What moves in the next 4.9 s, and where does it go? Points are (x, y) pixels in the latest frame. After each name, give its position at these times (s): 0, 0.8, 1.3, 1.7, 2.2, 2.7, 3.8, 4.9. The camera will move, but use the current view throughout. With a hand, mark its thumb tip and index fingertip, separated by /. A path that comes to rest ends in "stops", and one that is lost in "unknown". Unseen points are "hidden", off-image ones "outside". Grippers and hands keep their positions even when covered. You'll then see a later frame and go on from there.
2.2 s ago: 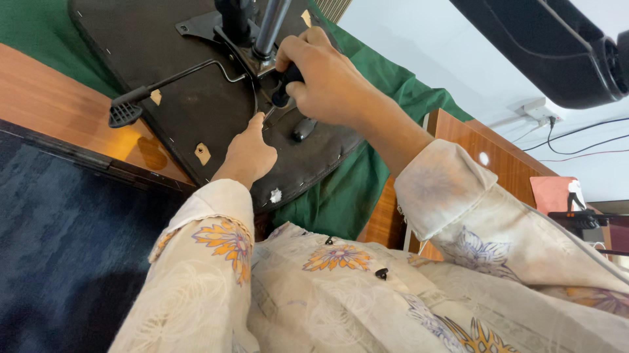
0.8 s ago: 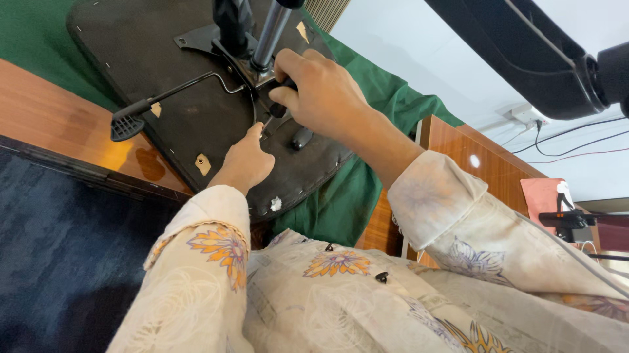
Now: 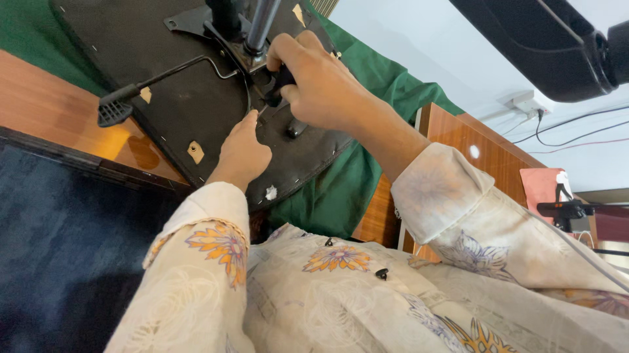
right hand: (292, 92)/(279, 64) (277, 88)/(278, 64) (288, 94)/(282, 69) (282, 89)/(280, 67) (284, 88)/(277, 64) (278, 88)/(275, 65) (275, 87)/(272, 64) (284, 88)/(278, 62)

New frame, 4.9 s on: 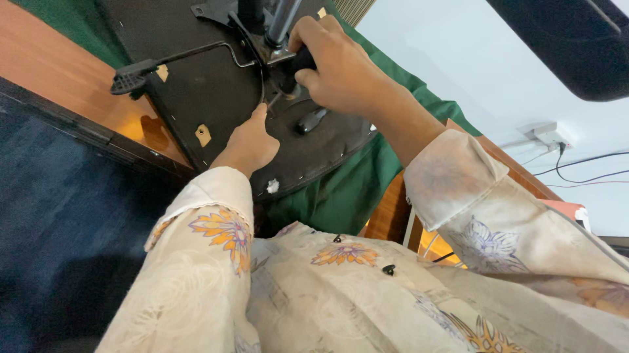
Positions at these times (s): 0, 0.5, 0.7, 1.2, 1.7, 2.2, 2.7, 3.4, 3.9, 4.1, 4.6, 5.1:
black-handled screwdriver: (291, 79) (282, 83) (287, 63) (282, 73) (286, 60) (285, 50) (287, 54) (281, 56) (277, 54) (278, 49) (276, 49) (276, 54)
left hand: (265, 144)/(259, 102) (290, 105)/(272, 89) (292, 79)/(279, 66) (292, 77)/(286, 64) (292, 75)/(279, 54) (290, 77)/(283, 58) (294, 75)/(282, 58) (273, 112)/(265, 80) (270, 119)/(263, 83) (270, 120)/(264, 79) (269, 121)/(264, 81) (263, 124)/(264, 83)
right hand: (302, 76)/(299, 48) (281, 72)/(289, 42) (292, 74)/(284, 32) (276, 57)/(293, 31) (297, 72)/(285, 39) (286, 57)/(289, 28) (294, 58)/(285, 32) (292, 62)/(284, 32) (286, 63)/(276, 31) (282, 56)/(276, 31) (281, 57)/(272, 26) (283, 54)/(280, 24)

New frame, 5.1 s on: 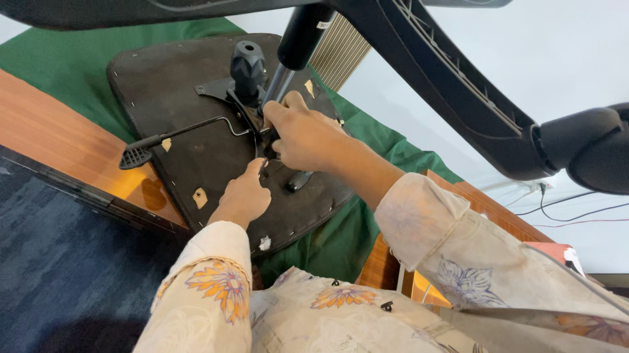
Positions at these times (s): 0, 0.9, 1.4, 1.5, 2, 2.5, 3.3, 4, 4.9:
black-handled screwdriver: (271, 147) (274, 153) (277, 148) (280, 148) (278, 149) (282, 145) (290, 147) (277, 141) (270, 141)
left hand: (260, 194)/(261, 159) (263, 201)/(257, 169) (278, 294)/(276, 295) (277, 296)/(274, 297) (282, 304)/(279, 304) (287, 303)/(283, 303) (287, 303)/(280, 299) (256, 192)/(246, 169) (251, 200)/(253, 173)
right hand: (277, 147)/(274, 125) (271, 149)/(276, 128) (290, 154)/(278, 128) (291, 151)/(278, 129) (289, 148)/(275, 129) (294, 147)/(284, 124) (303, 146)/(289, 125) (280, 146)/(280, 126) (275, 140)/(274, 121)

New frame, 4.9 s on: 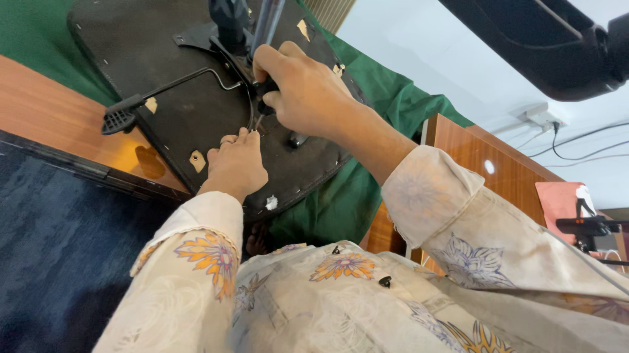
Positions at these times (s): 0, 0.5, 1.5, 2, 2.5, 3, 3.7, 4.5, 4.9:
left hand: (252, 167)/(251, 138) (252, 162)/(249, 136) (244, 161)/(248, 146) (245, 165)/(246, 137) (246, 162)/(244, 133) (248, 161)/(246, 135) (252, 148)/(248, 137) (250, 153)/(247, 140) (251, 154)/(248, 142)
right hand: (270, 99)/(267, 76) (261, 97)/(261, 75) (283, 93)/(277, 69) (291, 99)/(282, 74) (281, 97)/(287, 73) (279, 105)/(268, 78) (283, 102)/(265, 67) (266, 96)/(272, 71) (268, 91)/(272, 65)

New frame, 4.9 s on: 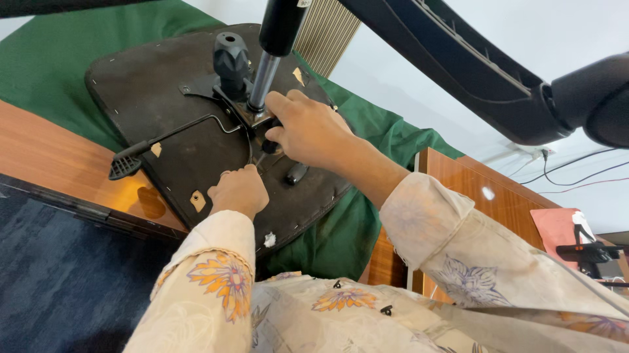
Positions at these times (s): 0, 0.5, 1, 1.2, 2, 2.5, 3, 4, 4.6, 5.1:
right hand: (270, 136)/(274, 112) (273, 138)/(278, 117) (274, 139)/(277, 118) (282, 143)/(285, 120) (271, 141)/(275, 120) (278, 142)/(276, 116) (271, 137)/(281, 119) (272, 133)/(277, 117) (274, 139)/(276, 118) (269, 139)/(273, 123)

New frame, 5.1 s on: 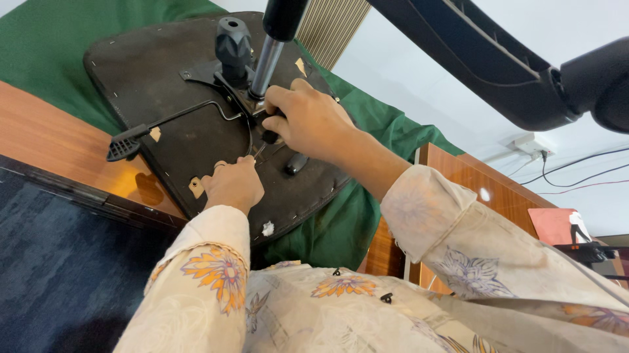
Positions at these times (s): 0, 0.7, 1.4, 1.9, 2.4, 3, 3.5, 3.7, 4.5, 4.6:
right hand: (269, 127)/(273, 110) (276, 131)/(274, 107) (283, 133)/(275, 107) (269, 128)/(276, 105) (273, 132)/(273, 109) (276, 132)/(276, 106) (279, 131)/(276, 107) (273, 126)/(282, 103) (268, 131)/(277, 106) (273, 131)/(280, 106)

